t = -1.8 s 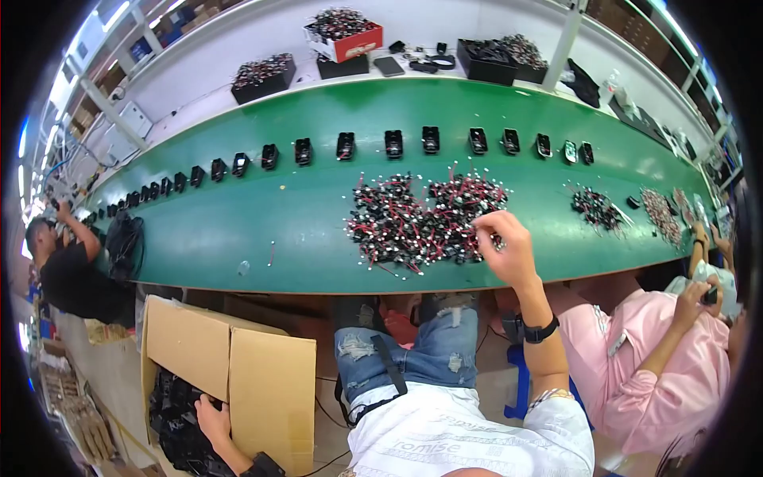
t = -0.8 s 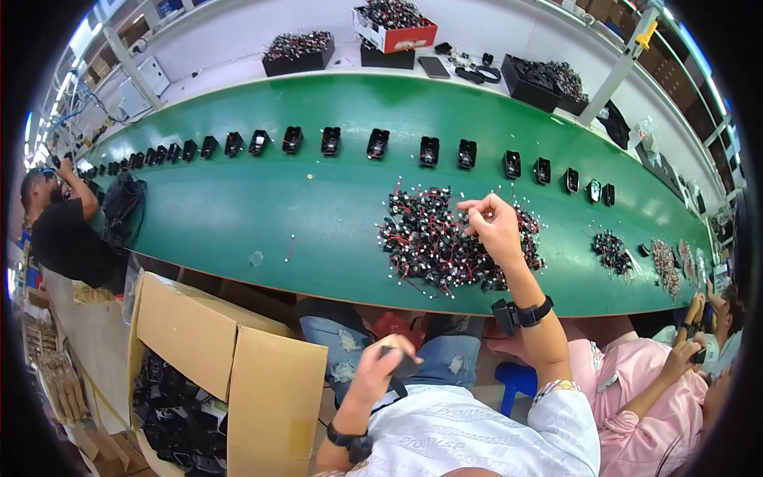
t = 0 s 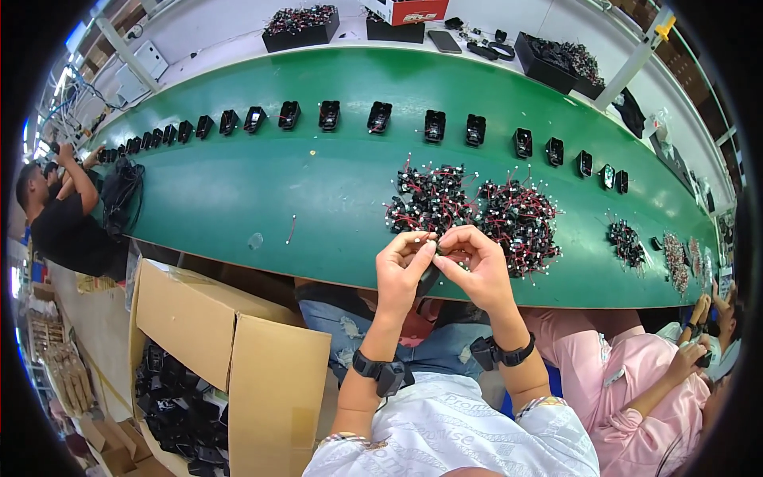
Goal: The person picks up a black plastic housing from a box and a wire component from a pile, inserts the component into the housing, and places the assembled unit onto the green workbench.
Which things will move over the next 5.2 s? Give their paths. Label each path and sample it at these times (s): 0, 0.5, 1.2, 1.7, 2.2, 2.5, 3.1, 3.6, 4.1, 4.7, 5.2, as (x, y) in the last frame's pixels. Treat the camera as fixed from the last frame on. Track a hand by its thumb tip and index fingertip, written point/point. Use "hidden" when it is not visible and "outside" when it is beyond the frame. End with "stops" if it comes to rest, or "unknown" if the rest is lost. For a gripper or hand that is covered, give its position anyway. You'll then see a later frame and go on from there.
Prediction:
black plastic housing: (427, 277) (412, 285) (403, 305) (400, 291) (405, 303) (410, 307) (409, 302) (443, 288) (439, 294) (635, 184) (622, 188)
red-wired component: (433, 242) (419, 251) (421, 276) (415, 290) (417, 309) (408, 317) (404, 314) hidden hidden hidden hidden
left hand: (432, 246)/(430, 236) (403, 246)/(425, 235) (393, 267)/(423, 265) (365, 271)/(393, 252) (374, 276)/(410, 270) (391, 275)/(412, 278) (395, 270)/(409, 279) (417, 287)/(414, 294) (413, 289)/(407, 294) (371, 258)/(372, 264) (369, 264)/(369, 270)
right hand: (439, 259)/(444, 247) (487, 217)/(492, 208) (430, 282)/(429, 274) (415, 301)/(417, 295) (423, 315)/(424, 308) (422, 322)/(421, 316) (418, 331)/(414, 305) (469, 290)/(456, 280) (464, 304)/(462, 294) (628, 193)/(632, 193) (624, 198)/(625, 198)

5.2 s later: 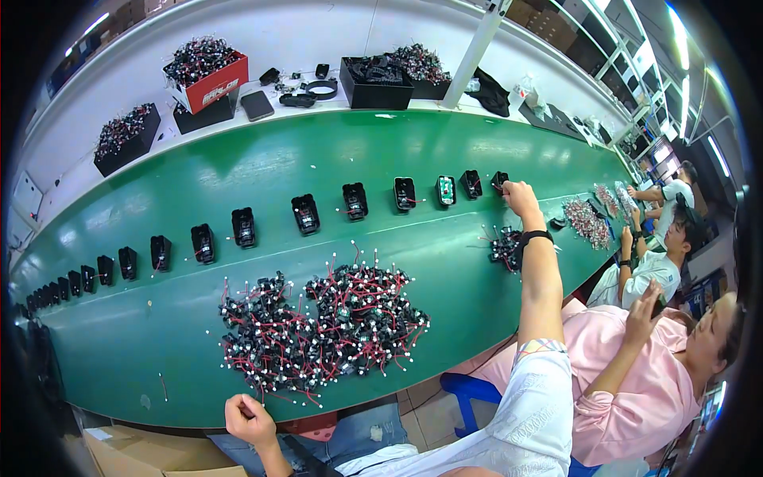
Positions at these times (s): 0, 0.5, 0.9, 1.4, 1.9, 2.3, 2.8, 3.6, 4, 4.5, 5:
black plastic housing: (500, 182) (501, 183) (483, 180) stops
black plastic housing: hidden hidden hidden hidden hidden hidden hidden outside (284, 456) (287, 444) (284, 456)
red-wired component: hidden hidden hidden hidden hidden hidden hidden (357, 300) (352, 338) (303, 454) (304, 447)
left hand: (241, 395)/(245, 399) (243, 397)/(247, 401) (245, 392)/(247, 396) outside outside outside outside outside (257, 455)/(281, 429) (257, 445)/(280, 416) outside/(261, 440)
right hand: (506, 193)/(507, 192) (510, 196)/(508, 189) (476, 197)/(477, 190) (325, 402)/(321, 394) (301, 417)/(295, 411) (279, 392)/(274, 380) (283, 405)/(276, 393) (360, 301)/(367, 291) (355, 336)/(356, 332) (305, 454)/(303, 459) (307, 452)/(312, 451)

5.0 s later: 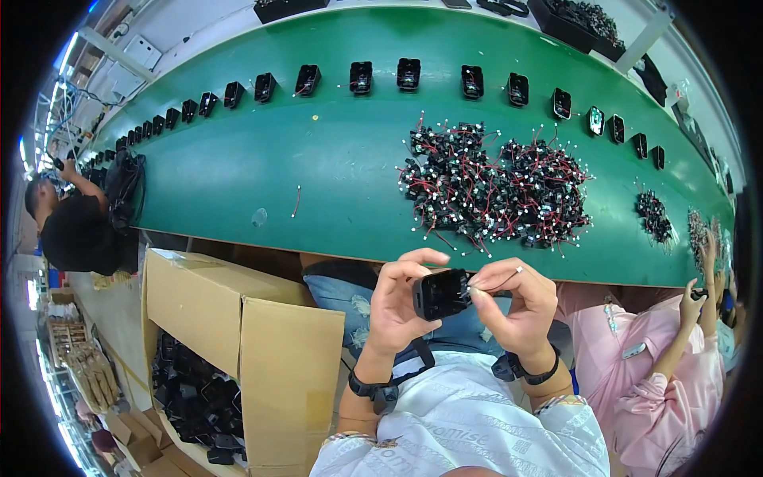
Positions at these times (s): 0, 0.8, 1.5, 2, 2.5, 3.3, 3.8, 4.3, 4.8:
black plastic housing: (442, 293) (433, 291) (439, 290) (431, 288) (439, 284) (447, 286) (426, 292) (428, 290) (438, 295)
red-wired component: (475, 286) (444, 305) (456, 292) (440, 305) (446, 282) (453, 282) (436, 294) (431, 303) (445, 303)
left hand: (445, 327)/(424, 267) (452, 304)/(429, 292) (457, 309)/(433, 279) (453, 301)/(423, 281) (451, 292)/(433, 277) (457, 290)/(433, 277) (449, 304)/(417, 281) (449, 297)/(418, 281) (450, 297)/(432, 284)
right hand: (473, 293)/(483, 292) (451, 308)/(462, 305) (462, 296)/(462, 287) (448, 312)/(444, 303) (452, 287)/(454, 278) (450, 286)/(458, 286) (441, 293)/(448, 290) (439, 303)/(447, 302) (445, 301)/(457, 302)

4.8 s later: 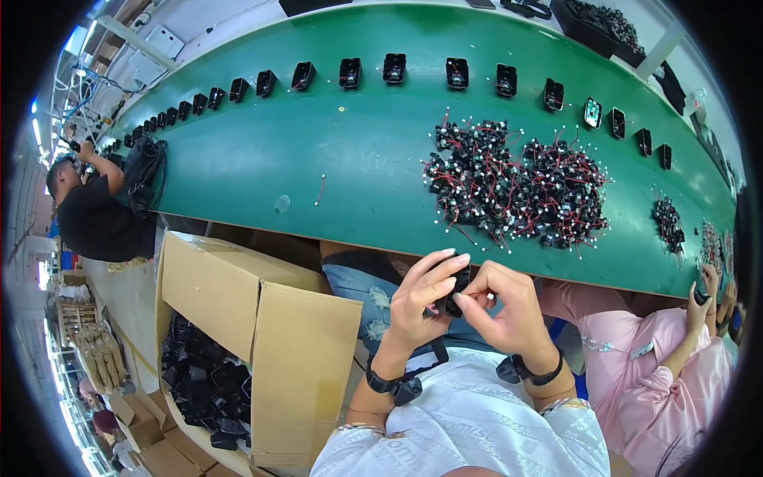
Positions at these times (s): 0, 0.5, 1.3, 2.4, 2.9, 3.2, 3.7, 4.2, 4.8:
black plastic housing: (457, 290) (474, 294) (485, 278) (664, 148) (666, 173) (669, 183) hidden hidden hidden
left hand: (468, 293)/(451, 278) (471, 296)/(474, 286) (488, 287)/(471, 266) (379, 220)/(378, 211) (384, 222)/(384, 216) (402, 206)/(404, 201) (392, 305)/(390, 297) (217, 384)/(198, 378) (211, 372)/(194, 370)
right hand: (463, 296)/(475, 297) (475, 295)/(486, 294) (475, 306)/(483, 283) (660, 157)/(665, 152) (669, 184)/(670, 176) (674, 188)/(680, 169) (591, 187)/(597, 191) (452, 308)/(481, 303) (447, 298)/(475, 299)

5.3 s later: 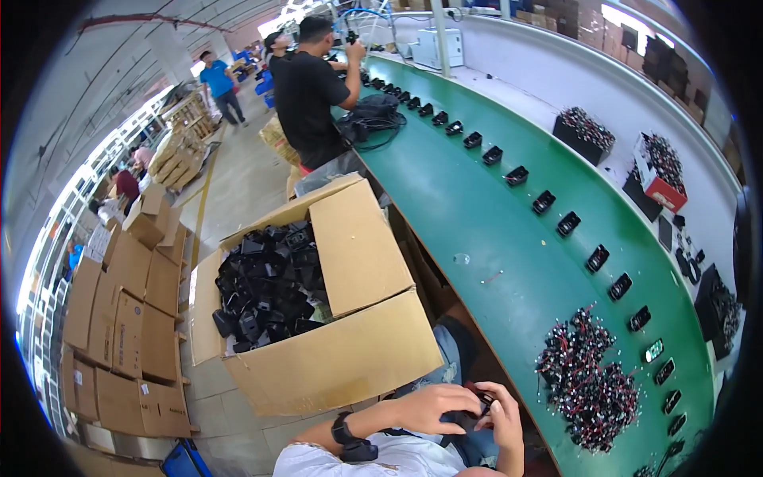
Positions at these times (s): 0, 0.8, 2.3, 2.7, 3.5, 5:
black plastic housing: (470, 413) (499, 412) (500, 381) (504, 385) (511, 388) (512, 397)
red-wired component: hidden hidden hidden (566, 392) (563, 379) (523, 410)
left hand: (460, 431)/(477, 413) (509, 385)/(518, 420) (498, 357)/(517, 373) (504, 360)/(521, 377) (511, 362)/(528, 381) (521, 401)/(529, 396)
right hand: (492, 400)/(483, 389) (508, 419)/(523, 398) (544, 399)/(561, 390) (558, 390)/(566, 387) (563, 383)/(568, 378) (522, 417)/(530, 402)

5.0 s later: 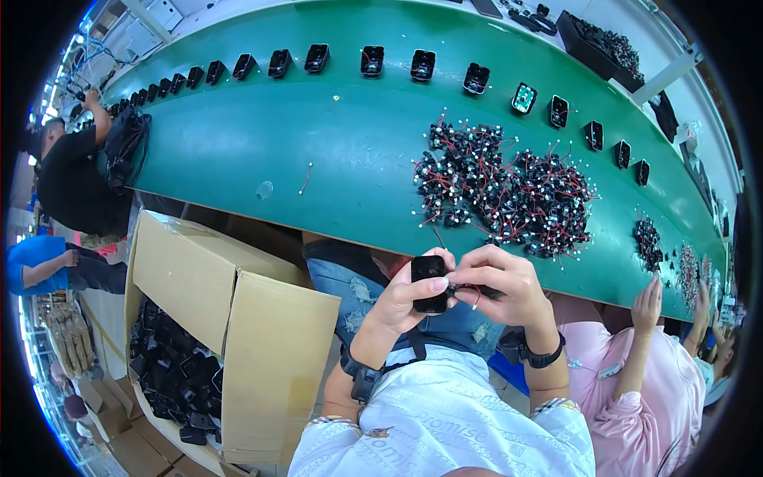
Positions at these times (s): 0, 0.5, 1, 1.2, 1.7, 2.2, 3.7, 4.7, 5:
black plastic housing: (429, 284) (429, 285) (445, 276) (429, 266) (443, 269) (452, 280) (424, 279) stops
red-wired component: (454, 287) (446, 306) (463, 290) (464, 275) (457, 258) (463, 278) (443, 291) (432, 286) (425, 286)
left hand: (442, 282)/(448, 264) (450, 289)/(445, 267) (413, 239)/(462, 250) (405, 241)/(436, 248) (429, 261)/(441, 223) (432, 255)/(453, 251) (404, 279)/(415, 249) (396, 264)/(417, 248) (391, 264)/(415, 249)
right hand: (461, 293)/(453, 276) (453, 311)/(453, 301) (470, 284)/(470, 280) (472, 276)/(475, 274) (463, 261)/(462, 259) (464, 272)/(465, 271) (448, 296)/(459, 296) (435, 292)/(436, 289) (427, 296)/(430, 291)

